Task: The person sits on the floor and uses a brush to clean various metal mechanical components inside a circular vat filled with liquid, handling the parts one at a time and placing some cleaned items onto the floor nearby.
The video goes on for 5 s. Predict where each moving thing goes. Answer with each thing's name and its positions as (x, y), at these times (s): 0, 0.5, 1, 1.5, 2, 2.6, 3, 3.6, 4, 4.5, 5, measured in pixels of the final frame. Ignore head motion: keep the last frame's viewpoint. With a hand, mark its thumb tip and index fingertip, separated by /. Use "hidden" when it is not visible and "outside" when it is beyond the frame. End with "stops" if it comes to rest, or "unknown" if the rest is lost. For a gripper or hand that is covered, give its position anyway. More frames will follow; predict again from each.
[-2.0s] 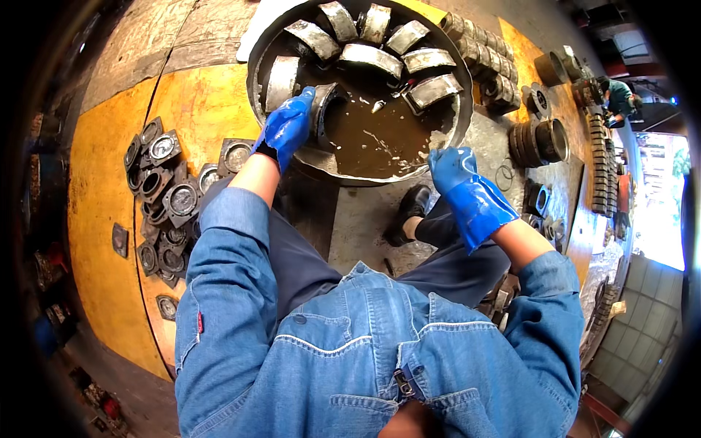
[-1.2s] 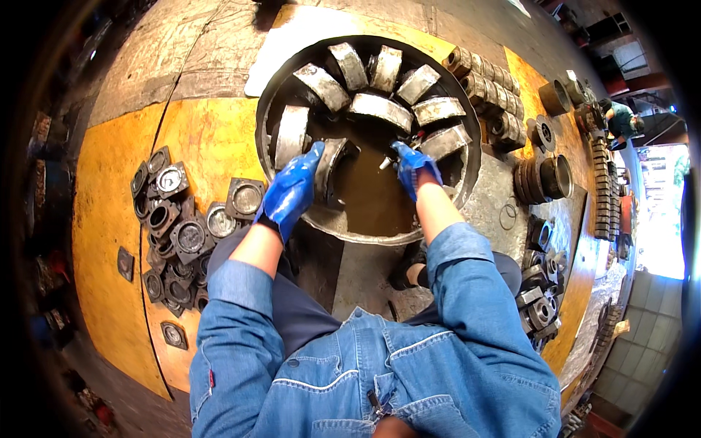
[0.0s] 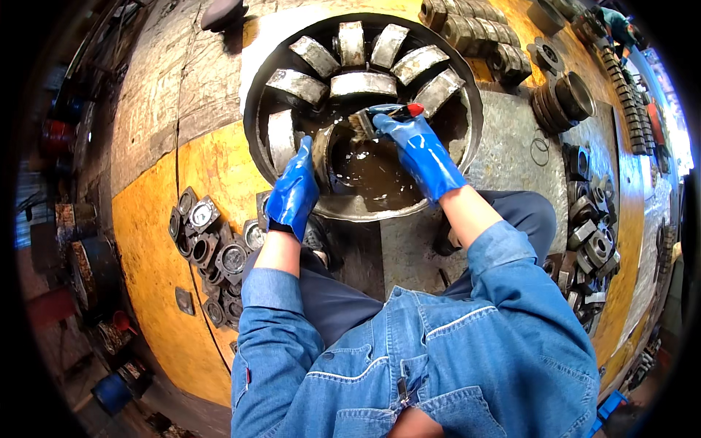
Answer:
paintbrush with red-tipped black handle: (383, 116) (391, 120) (380, 126) (369, 181) (396, 144) (366, 172) (377, 150) (348, 141) (334, 171) (349, 157) (358, 151)
left hand: (300, 174)/(306, 140) (302, 170)/(309, 137) (305, 166)/(315, 130) (304, 164)/(314, 133) (300, 164)/(311, 134) (304, 162)/(317, 132) (293, 139)/(309, 140) (289, 142)/(308, 150) (297, 171)/(299, 146) (300, 166)/(308, 136) (296, 171)/(302, 140)
right hand: (373, 118)/(369, 114) (388, 119)/(384, 119) (384, 109)/(377, 109) (361, 173)/(355, 181) (392, 135)/(385, 140) (362, 168)/(353, 167) (391, 134)/(378, 140) (348, 134)/(338, 133) (361, 170)/(359, 161) (341, 171)/(343, 163) (352, 148)/(346, 151)

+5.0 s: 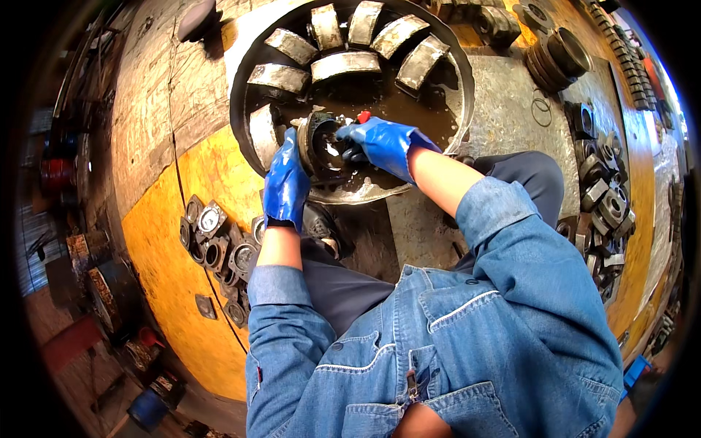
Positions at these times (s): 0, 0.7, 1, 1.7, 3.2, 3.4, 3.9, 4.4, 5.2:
paintbrush with red-tipped black handle: (346, 134) (344, 132) (330, 133) (333, 132) (338, 151) (331, 144) (334, 146) (343, 134) (338, 143)
left hand: (288, 164)/(289, 133) (287, 166)/(288, 135) (287, 167)/(292, 133) (294, 161)/(296, 128) (297, 155)/(300, 129) (292, 159)/(296, 130) (300, 160)/(302, 126) (299, 156)/(304, 123) (303, 131)/(318, 125)
right hand: (340, 131)/(335, 136) (345, 113)/(334, 123) (338, 142)/(339, 139) (334, 155)/(328, 144) (339, 154)/(341, 153) (339, 164)/(338, 157) (333, 156)/(333, 151) (358, 117)/(345, 125) (340, 155)/(335, 153)

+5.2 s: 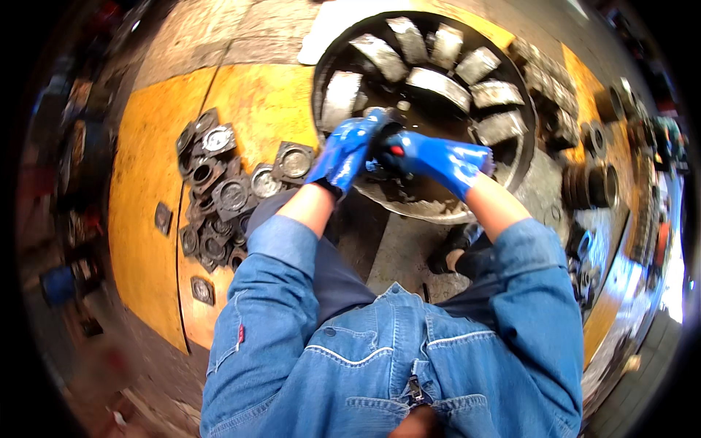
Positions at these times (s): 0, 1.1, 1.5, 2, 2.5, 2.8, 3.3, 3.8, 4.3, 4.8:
paintbrush with red-tipped black handle: (389, 147) (408, 135) (401, 145) (383, 143) (380, 139) (377, 139) (394, 139) (401, 131) (386, 156) (376, 144)
left hand: (378, 120)/(388, 122) (377, 122)/(387, 120) (357, 137)/(375, 111) (351, 137)/(370, 114) (358, 134)/(375, 114) (361, 133)/(373, 114) (348, 133)/(366, 113) (354, 133)/(369, 113) (359, 134)/(373, 114) (360, 135)/(376, 114)
right hand: (386, 158)/(381, 153) (396, 129)/(385, 134) (415, 140)/(401, 136) (376, 156)/(377, 151) (380, 156)/(380, 150) (379, 151)/(379, 149) (412, 138)/(400, 133) (394, 147)/(389, 142) (379, 166)/(378, 160) (375, 154)/(374, 148)

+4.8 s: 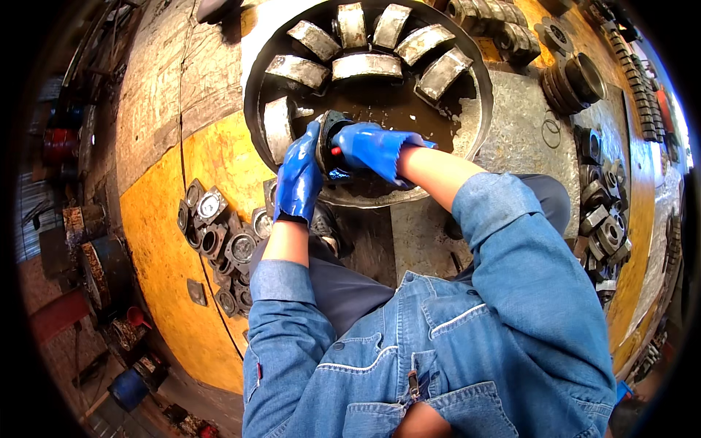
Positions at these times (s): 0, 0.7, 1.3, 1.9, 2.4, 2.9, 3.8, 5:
paintbrush with red-tipped black handle: (336, 148) (352, 131) (342, 159) (351, 151) (352, 138) (358, 117) (364, 129) (367, 141)
left hand: (311, 151)/(315, 124) (316, 144)/(320, 124) (316, 138)/(320, 125) (319, 132)/(327, 122) (316, 132)/(327, 133) (319, 129)/(331, 132) (338, 128)/(331, 140) (342, 128)/(329, 149)
right hand: (339, 158)/(337, 152) (346, 135)/(339, 137) (340, 161)/(341, 153) (353, 158)/(344, 154) (366, 143)/(358, 136) (357, 101)/(353, 109) (365, 137)/(365, 125) (361, 134)/(355, 126)

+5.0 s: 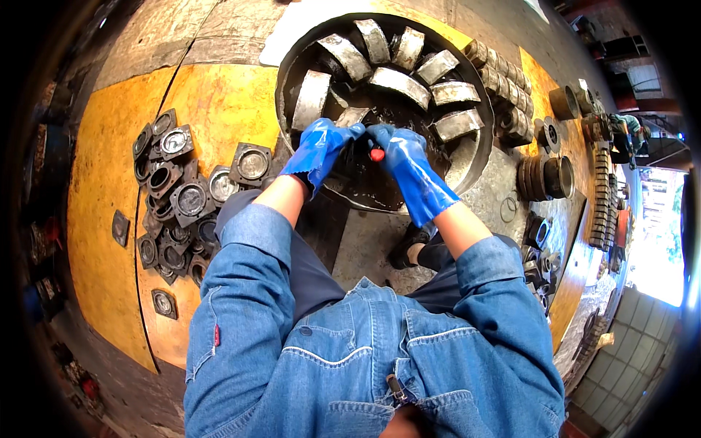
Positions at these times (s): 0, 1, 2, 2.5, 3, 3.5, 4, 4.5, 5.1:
paintbrush with red-tipped black handle: (373, 148) (371, 149) (374, 149) (380, 146) (407, 142) (406, 167) (437, 136) (417, 148) (424, 145)
metal bearing housing with round bore: (349, 129) (354, 129) (356, 129) (354, 128) (351, 128) (355, 130) (380, 137) (385, 142) (374, 144)
left hand: (365, 126)/(337, 138) (362, 127)/(349, 132) (367, 129)/(340, 137) (364, 127)/(336, 137) (365, 125)/(337, 137) (367, 141)/(342, 131) (370, 158)/(364, 127) (376, 154)/(362, 121) (339, 93)/(354, 103)
right hand: (373, 140)/(369, 130) (373, 153)/(374, 143) (371, 157)/(378, 152) (377, 146)/(379, 138) (404, 135)/(401, 145) (395, 163)/(390, 171) (443, 130)/(432, 127) (415, 143)/(412, 152) (434, 140)/(424, 135)

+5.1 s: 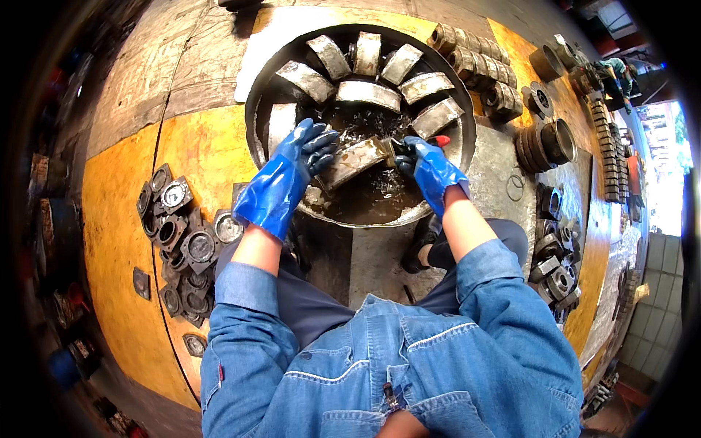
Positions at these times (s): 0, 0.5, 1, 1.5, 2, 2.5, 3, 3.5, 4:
paintbrush with red-tipped black handle: (407, 148) (405, 152) (372, 128) (364, 118) (396, 158) (395, 125) (384, 136) (388, 132) (384, 138)
left hand: (308, 120)/(327, 125) (311, 112)/(327, 117) (319, 106)/(341, 113) (369, 166)/(376, 187) (346, 177)/(356, 153) (362, 172)/(368, 181) (371, 177)/(359, 184) (371, 183)/(354, 180) (370, 187)/(349, 175)
right hand: (415, 140)/(405, 137) (396, 151)/(395, 156) (380, 114)/(375, 119) (362, 105)/(358, 107) (383, 153)/(381, 160) (394, 117)/(384, 124) (377, 139)/(369, 142) (388, 135)/(373, 133) (377, 141)/(367, 144)

